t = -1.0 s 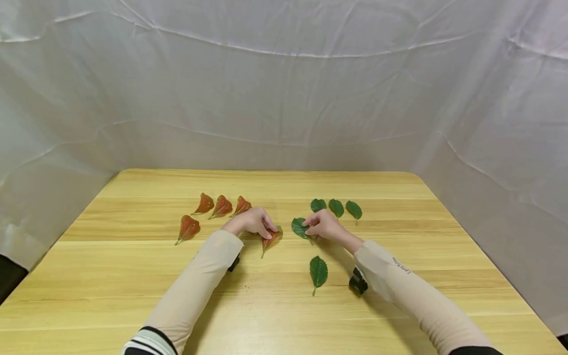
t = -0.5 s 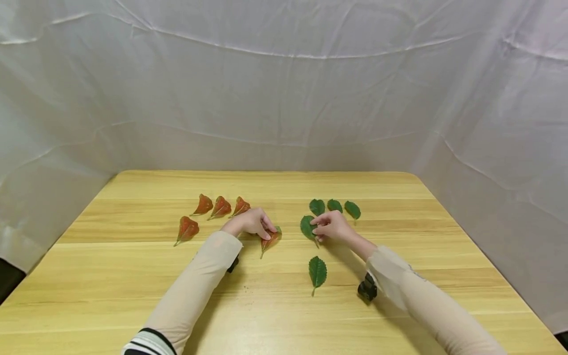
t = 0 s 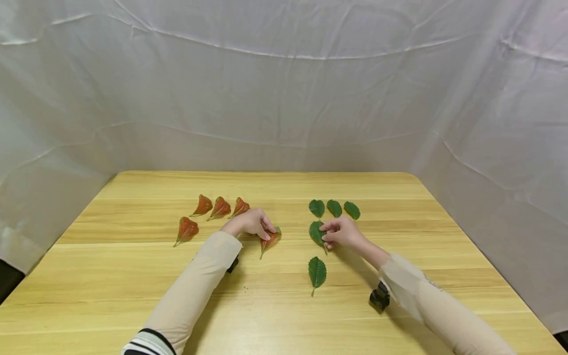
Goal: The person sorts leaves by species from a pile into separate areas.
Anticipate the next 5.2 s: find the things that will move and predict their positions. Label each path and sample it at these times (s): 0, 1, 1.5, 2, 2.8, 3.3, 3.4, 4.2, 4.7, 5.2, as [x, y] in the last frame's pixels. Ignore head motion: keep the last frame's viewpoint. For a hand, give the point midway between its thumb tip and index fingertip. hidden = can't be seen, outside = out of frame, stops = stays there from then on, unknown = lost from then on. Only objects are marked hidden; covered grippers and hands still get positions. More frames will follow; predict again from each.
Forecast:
red-orange leaf: [271, 240] [270, 240] [271, 240] [270, 239] [275, 239] [276, 240] [274, 241] [263, 262] [264, 247] [256, 237]
left hand: [274, 235] [274, 235] [274, 235] [273, 234] [277, 230] [282, 233] [280, 236] [256, 252] [257, 244] [253, 229]
right hand: [323, 235] [329, 238] [324, 241] [320, 259] [319, 269] stops

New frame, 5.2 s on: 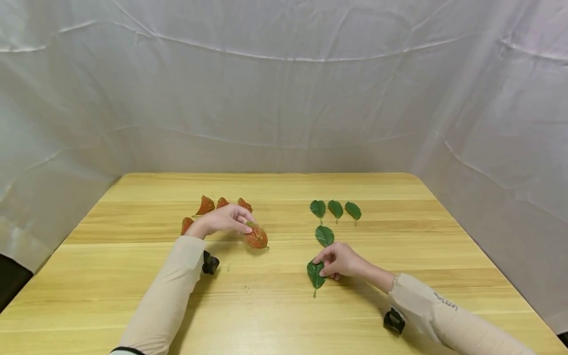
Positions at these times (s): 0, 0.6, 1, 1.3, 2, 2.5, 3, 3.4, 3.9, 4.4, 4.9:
red-orange leaf: [257, 237] [235, 227] [213, 226] [211, 228] [212, 235] stops
left hand: [254, 229] [231, 221] [217, 216] [215, 218] [214, 219] [224, 210] [247, 219] [263, 233] [276, 247] [280, 256] [281, 262]

